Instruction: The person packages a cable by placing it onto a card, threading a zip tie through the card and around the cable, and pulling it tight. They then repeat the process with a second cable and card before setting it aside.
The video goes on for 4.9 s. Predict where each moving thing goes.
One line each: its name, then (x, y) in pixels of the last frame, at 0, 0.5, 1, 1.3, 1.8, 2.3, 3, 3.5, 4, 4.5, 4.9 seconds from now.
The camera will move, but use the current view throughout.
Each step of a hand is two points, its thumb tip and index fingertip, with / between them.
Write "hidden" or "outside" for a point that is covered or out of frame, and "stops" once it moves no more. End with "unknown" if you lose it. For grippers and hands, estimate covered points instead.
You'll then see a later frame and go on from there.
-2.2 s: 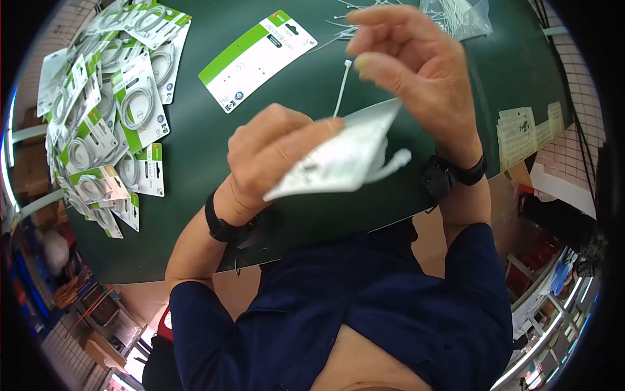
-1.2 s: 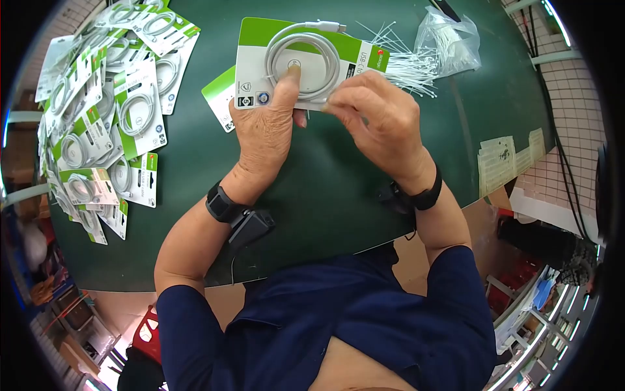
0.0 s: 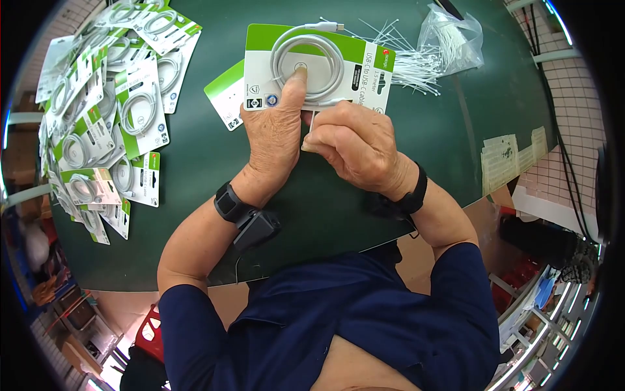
green and white packaging card: (318, 70) (324, 69) (320, 72) (324, 67) (322, 56) (323, 57) (327, 67) stops
coiled white USB-C cable: (308, 67) (314, 66) (319, 74) (326, 66) (322, 56) (319, 57) (327, 66) (329, 68) (329, 61) (329, 63) (332, 65)
white zip tie: (311, 122) (338, 122) (331, 117) (338, 124) (329, 148) (329, 154) (345, 111) (350, 69) (343, 97) (339, 125) (338, 127)
left hand: (303, 69)/(298, 63) (311, 78)/(306, 70) (308, 79)/(299, 66) (317, 79)/(307, 65) (311, 71)/(295, 49) (310, 72)/(299, 52) (317, 79)/(309, 65) (319, 75)/(312, 63) (318, 75)/(307, 58) (319, 78)/(312, 65) (321, 76)/(316, 62)
right hand: (308, 141)/(315, 137) (329, 109)/(333, 104) (323, 112)/(331, 107) (329, 110)/(335, 103) (325, 124)/(329, 120) (312, 136)/(323, 133) (328, 109)/(347, 98) (341, 85)/(345, 73) (339, 123)/(336, 118) (346, 114)/(346, 107) (347, 112)/(345, 105)

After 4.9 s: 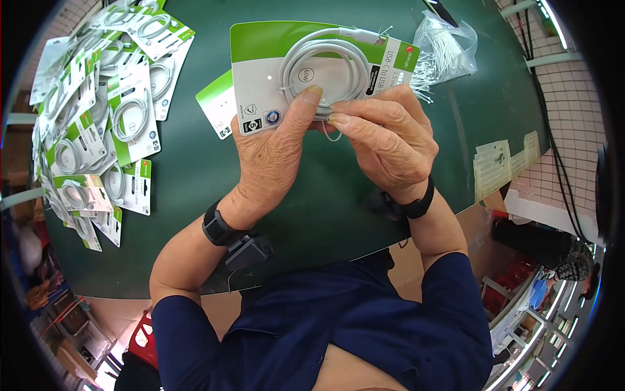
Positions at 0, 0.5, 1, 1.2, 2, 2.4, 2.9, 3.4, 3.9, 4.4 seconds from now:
green and white packaging card: (322, 74) (329, 79) (330, 82) (330, 77) (358, 124) (365, 129) (336, 137) (327, 85) (329, 115) (327, 130)
coiled white USB-C cable: (325, 75) (329, 79) (327, 83) (326, 78) (351, 124) (358, 134) (323, 155) (313, 83) (317, 115) (311, 133)
white zip tie: (330, 139) (327, 133) (326, 131) (328, 123) (328, 156) (338, 141) (354, 117) (337, 131) (321, 144) hidden
left hand: (313, 87)/(309, 72) (318, 98)/(317, 90) (315, 100)/(316, 90) (315, 95)/(313, 78) (338, 132)/(331, 88) (348, 138)/(345, 108) (327, 119)/(325, 114) (314, 97)/(307, 78) (305, 107)/(305, 52) (299, 126)/(304, 92)
right hand: (339, 122)/(338, 117) (334, 115)/(331, 107) (336, 120)/(328, 108) (344, 110)/(343, 101) (392, 113)/(368, 99) (362, 92)/(361, 103) (360, 110)/(363, 117) (373, 79)/(369, 67) (357, 94)/(351, 83) (348, 111)/(343, 95)

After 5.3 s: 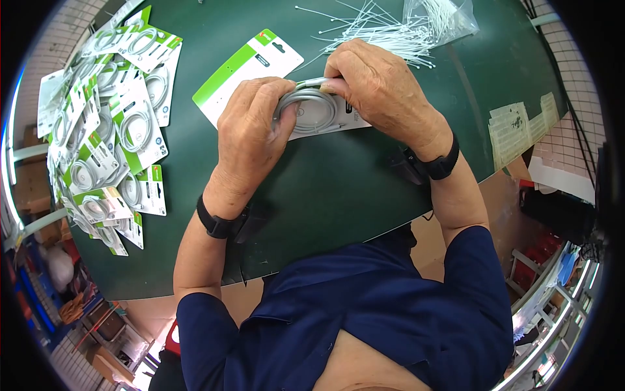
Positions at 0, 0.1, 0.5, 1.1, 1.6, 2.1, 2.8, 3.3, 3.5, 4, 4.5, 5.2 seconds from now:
green and white packaging card: (314, 110) (314, 107) (316, 105) (311, 106) (325, 106) (350, 130) (349, 127) (358, 133) stops
coiled white USB-C cable: (308, 110) (307, 107) (307, 106) (306, 108) (310, 114) (333, 136) (335, 132) (342, 136) (342, 136) (341, 136) (339, 135) (347, 137)
white zip tie: hidden hidden hidden hidden (315, 85) (334, 107) (336, 102) (349, 107) (348, 107) (347, 110) hidden hidden
white zip tie: hidden hidden hidden hidden hidden (349, 64) (368, 27) (383, 25) (349, 74) (335, 79) (328, 94) (347, 145)
left hand: (290, 105)/(293, 84) (288, 104)/(294, 85) (287, 102)/(292, 89) (292, 105)/(293, 100) (289, 111)/(292, 104) (311, 134)/(317, 125) (313, 133)/(318, 124) (318, 137)/(327, 128) unknown
right hand: (327, 83)/(338, 72) (329, 83)/(340, 73) (328, 88)/(338, 76) (322, 111)/(324, 89) (372, 49)/(371, 37) (362, 60)/(357, 50) (374, 29)/(377, 25) (392, 17)/(389, 17) (345, 54)/(345, 58) (333, 75)/(334, 79) (328, 98)/(330, 99) (335, 113)/(331, 112)

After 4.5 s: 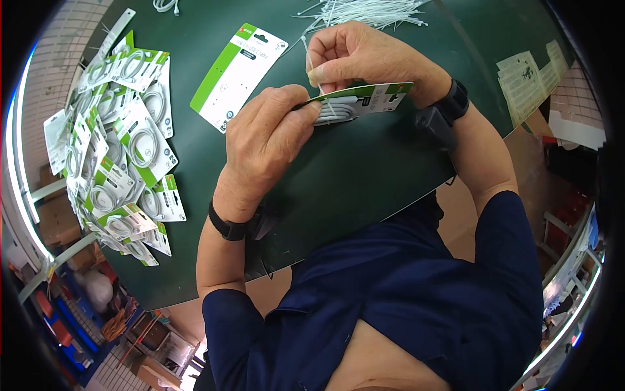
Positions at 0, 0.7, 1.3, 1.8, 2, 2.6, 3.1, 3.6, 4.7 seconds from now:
green and white packaging card: (348, 105) (352, 103) (326, 113) (324, 117) (321, 115) (328, 119) (331, 121) (329, 119) (315, 113)
coiled white USB-C cable: (331, 111) (339, 112) (317, 117) (316, 114) (314, 113) (321, 115) (324, 117) (323, 116) (308, 112)
white zip tie: (313, 72) (343, 120) (297, 59) (303, 62) (296, 64) (294, 59) (292, 58) (277, 72) (299, 108)
left hand: (306, 116)/(312, 108) (315, 117)/(314, 116) (297, 104)/(295, 90) (294, 103)/(293, 89) (296, 100)/(295, 89) (303, 103)/(302, 93) (305, 103)/(305, 93) (303, 104)/(302, 92) (289, 95)/(298, 77)
right hand: (314, 76)/(317, 76) (322, 89)/(319, 89) (335, 23)/(326, 18) (304, 77)/(298, 70) (284, 70)/(299, 61) (291, 62)/(308, 57) (282, 65)/(300, 57) (295, 76)/(280, 57) (311, 99)/(298, 94)

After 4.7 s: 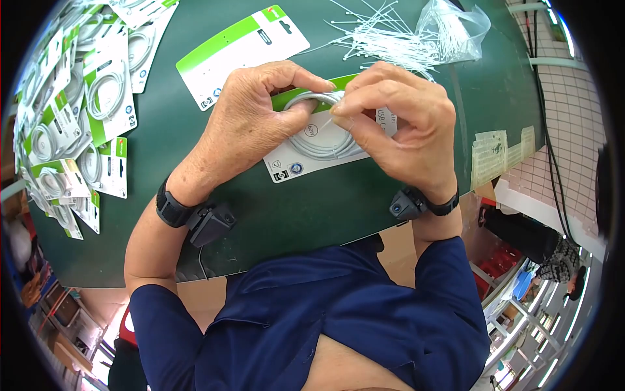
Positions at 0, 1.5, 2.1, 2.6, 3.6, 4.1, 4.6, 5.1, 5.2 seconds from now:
green and white packaging card: (328, 129) (323, 126) (331, 120) (344, 121) (353, 143) (349, 137) (320, 68) (322, 62) (319, 61)
coiled white USB-C cable: (321, 125) (315, 123) (315, 119) (319, 124) (331, 142) (331, 141) (301, 88) (311, 81) (308, 84)
white zip tie: (335, 153) (331, 154) (332, 152) (337, 165) (343, 119) (345, 101) (337, 98) hidden hidden
white zip tie: (328, 121) (325, 97) (316, 92) (310, 96) (331, 99) (328, 91) (276, 67) (286, 69) (288, 70)
left hand: (309, 101)/(327, 87) (293, 100)/(314, 84) (288, 95)/(315, 78) (292, 94)/(319, 76) (311, 145)/(347, 123) (315, 133)/(336, 117) (292, 70)/(287, 41) (296, 61)/(289, 38) (297, 57)/(295, 43)
right hand: (341, 117)/(338, 108) (329, 115)/(345, 121) (421, 48)/(441, 34) (369, 109)/(332, 76) (351, 90)/(352, 90) (350, 83)/(349, 81) (350, 67)/(353, 35) (339, 61)/(331, 37) (337, 66)/(328, 43)

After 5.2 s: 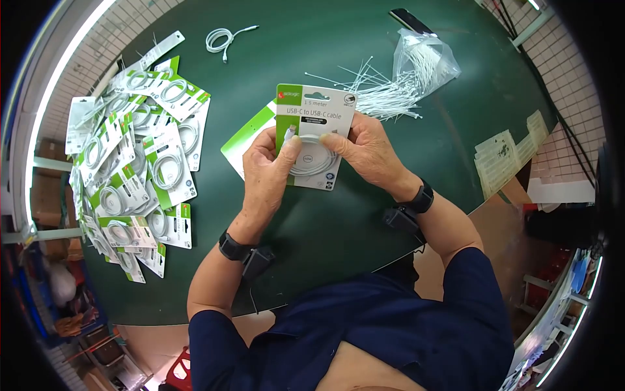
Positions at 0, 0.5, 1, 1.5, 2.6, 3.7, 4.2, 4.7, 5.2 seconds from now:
green and white packaging card: (312, 137) (324, 132) (327, 136) (325, 139) (324, 143) (334, 142) (339, 143) (329, 155) (310, 115)
coiled white USB-C cable: (310, 154) (326, 150) (328, 151) (327, 152) (330, 155) (335, 156) (337, 155) (318, 166) (297, 115)
white zip tie: hidden hidden hidden hidden hidden hidden hidden (342, 170) (298, 140)
white zip tie: (295, 148) (302, 148) hidden hidden hidden hidden hidden hidden (300, 91)
left hand: (297, 139)/(296, 127) (290, 123)/(295, 105) (331, 140)/(333, 119) (328, 136)/(329, 123) (334, 143)/(334, 130) (333, 137)/(328, 123) (329, 141)/(321, 132) (319, 157)/(319, 137) (286, 118)/(240, 96)
right hand: (323, 139)/(316, 122) (337, 121)/(330, 111) (342, 114)/(329, 103) (339, 115)/(324, 104) (341, 116)/(322, 107) (334, 122)/(329, 104) (331, 129)/(324, 110) (350, 128)/(341, 105) (337, 127)/(343, 108)

